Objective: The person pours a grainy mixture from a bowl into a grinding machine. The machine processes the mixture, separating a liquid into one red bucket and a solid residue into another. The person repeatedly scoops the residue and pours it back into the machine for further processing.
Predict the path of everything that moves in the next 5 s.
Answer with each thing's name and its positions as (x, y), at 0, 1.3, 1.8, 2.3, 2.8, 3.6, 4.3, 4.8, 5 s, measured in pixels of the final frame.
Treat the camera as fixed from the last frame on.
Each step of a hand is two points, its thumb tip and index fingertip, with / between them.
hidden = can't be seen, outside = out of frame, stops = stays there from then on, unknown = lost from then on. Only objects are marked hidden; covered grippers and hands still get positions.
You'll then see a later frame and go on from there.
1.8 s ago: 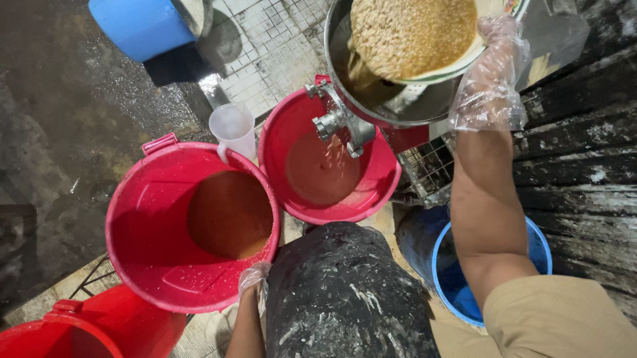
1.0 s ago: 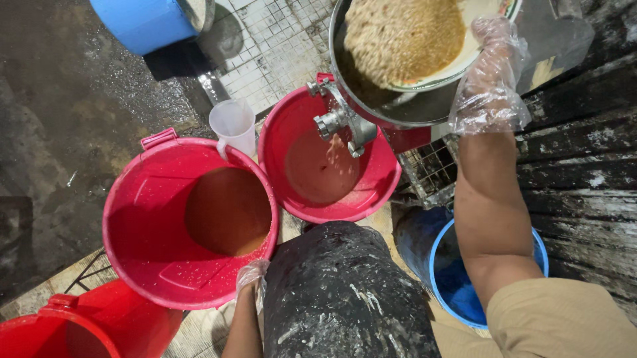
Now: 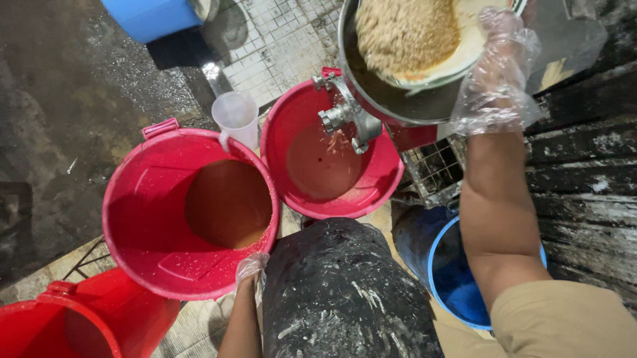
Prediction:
green-rimmed floral bowl: (438, 26) (385, 62) (242, 214) (244, 179) (263, 221) (198, 205) (390, 45) (515, 4) (521, 1)
left hand: (269, 255)/(265, 255) (277, 246)/(279, 246) (211, 267)/(207, 265) (214, 281)/(207, 276) (211, 281)/(205, 276) (131, 229)/(122, 218) (224, 162)/(224, 143) (241, 230)/(235, 224) (247, 244)/(242, 237)
right hand: (497, 9)/(497, 11) (405, 82)/(428, 40) (252, 209)/(235, 193) (261, 180)/(251, 167) (271, 204)/(266, 199) (251, 181)/(251, 184) (441, 58)/(432, 26) (558, 30)/outside (566, 30)/outside

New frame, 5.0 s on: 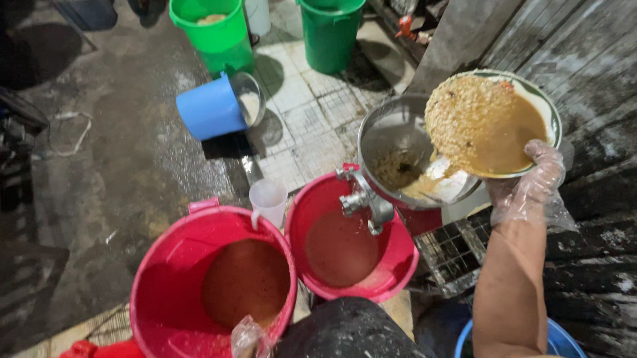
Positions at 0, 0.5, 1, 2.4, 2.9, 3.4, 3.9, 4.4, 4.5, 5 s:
green-rimmed floral bowl: (495, 123) (495, 117) (495, 119) (495, 121) (475, 121) (467, 121) (452, 120) (439, 122) (445, 117) (444, 120)
left hand: (257, 327)/(253, 318) (263, 346)/(261, 338) (270, 350)/(270, 343) (278, 342)/(279, 340) stops
right hand: (533, 143)/(521, 115) (545, 138)/(533, 104) (543, 136)/(536, 100) (533, 145)/(535, 123) (515, 137)/(514, 122) (504, 136)/(503, 125) (491, 135)/(490, 128) (480, 136)/(477, 132) stops

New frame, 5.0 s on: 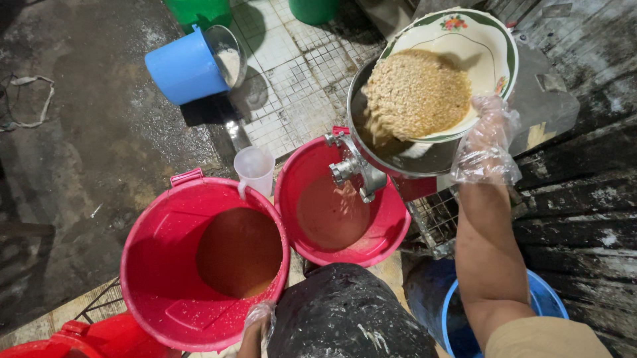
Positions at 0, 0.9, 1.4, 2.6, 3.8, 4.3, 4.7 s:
green-rimmed floral bowl: (443, 76) (435, 78) (430, 78) (450, 71) (231, 248) (232, 231) (251, 225)
left hand: (273, 304)/(273, 306) (272, 307)/(273, 306) (272, 304)/(273, 305) (276, 306)/(275, 307) (211, 317)/(208, 315) (221, 326)/(215, 324) (224, 332)/(218, 333)
right hand: (478, 96)/(480, 91) (474, 92)/(480, 90) (466, 91)/(471, 87) (481, 87)/(482, 81) (231, 250)/(241, 233) (246, 225)/(240, 218) (259, 221)/(250, 216)

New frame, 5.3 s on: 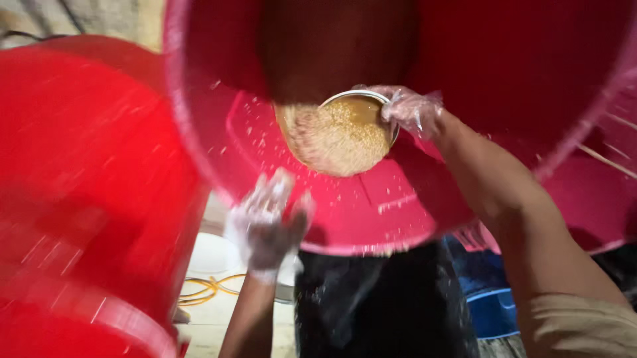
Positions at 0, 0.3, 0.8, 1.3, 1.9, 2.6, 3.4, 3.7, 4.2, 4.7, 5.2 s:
green-rimmed floral bowl: (346, 131) (387, 173) outside outside outside outside outside outside outside outside outside
left hand: (306, 198)/(291, 182) (273, 220)/(258, 182) unknown
right hand: (384, 118)/(366, 88) (457, 189)/(432, 116) outside outside outside outside outside outside outside outside outside

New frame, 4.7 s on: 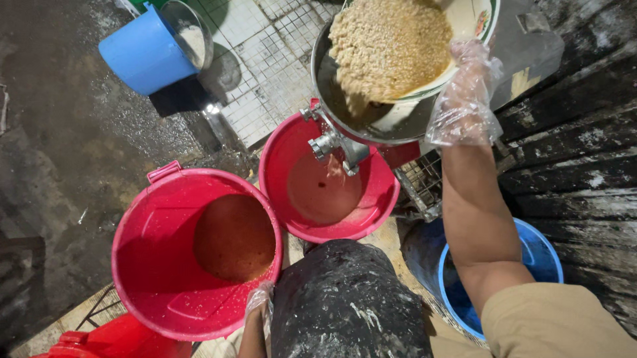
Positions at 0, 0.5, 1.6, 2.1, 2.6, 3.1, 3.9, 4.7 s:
green-rimmed floral bowl: (418, 36) (419, 42) (409, 53) (416, 41) (441, 35) (402, 39) (245, 227) (262, 241)
left hand: (269, 280)/(271, 288) (269, 279)/(275, 292) (269, 283)/(272, 296) (271, 281)/(274, 291) (277, 280)/(275, 287) (284, 275)/(288, 279) (241, 337)/(249, 322) (237, 320)/(229, 316)
right hand: (463, 39)/(457, 34) (462, 43)/(459, 41) (447, 49)/(455, 56) (457, 33)/(454, 37) (489, 41)/(472, 41) (441, 51)/(434, 41) (257, 235)/(257, 230) (261, 230)/(257, 229)

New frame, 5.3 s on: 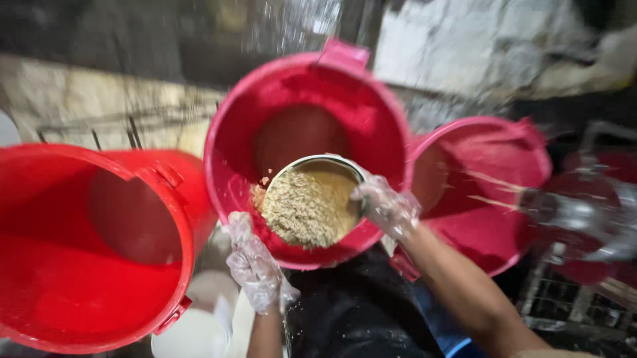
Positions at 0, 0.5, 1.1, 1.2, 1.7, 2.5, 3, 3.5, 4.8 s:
green-rimmed floral bowl: (315, 201) (511, 251) outside outside outside outside outside outside outside
left hand: (249, 235)/(247, 215) (560, 319)/(530, 235) (343, 192)/(345, 174) (322, 199)/(324, 185) (315, 217)/(305, 220) (310, 226)/(297, 230) (313, 226)/(301, 227) stops
right hand: (355, 193)/(342, 175) (547, 240)/(528, 226) outside outside outside outside outside outside outside

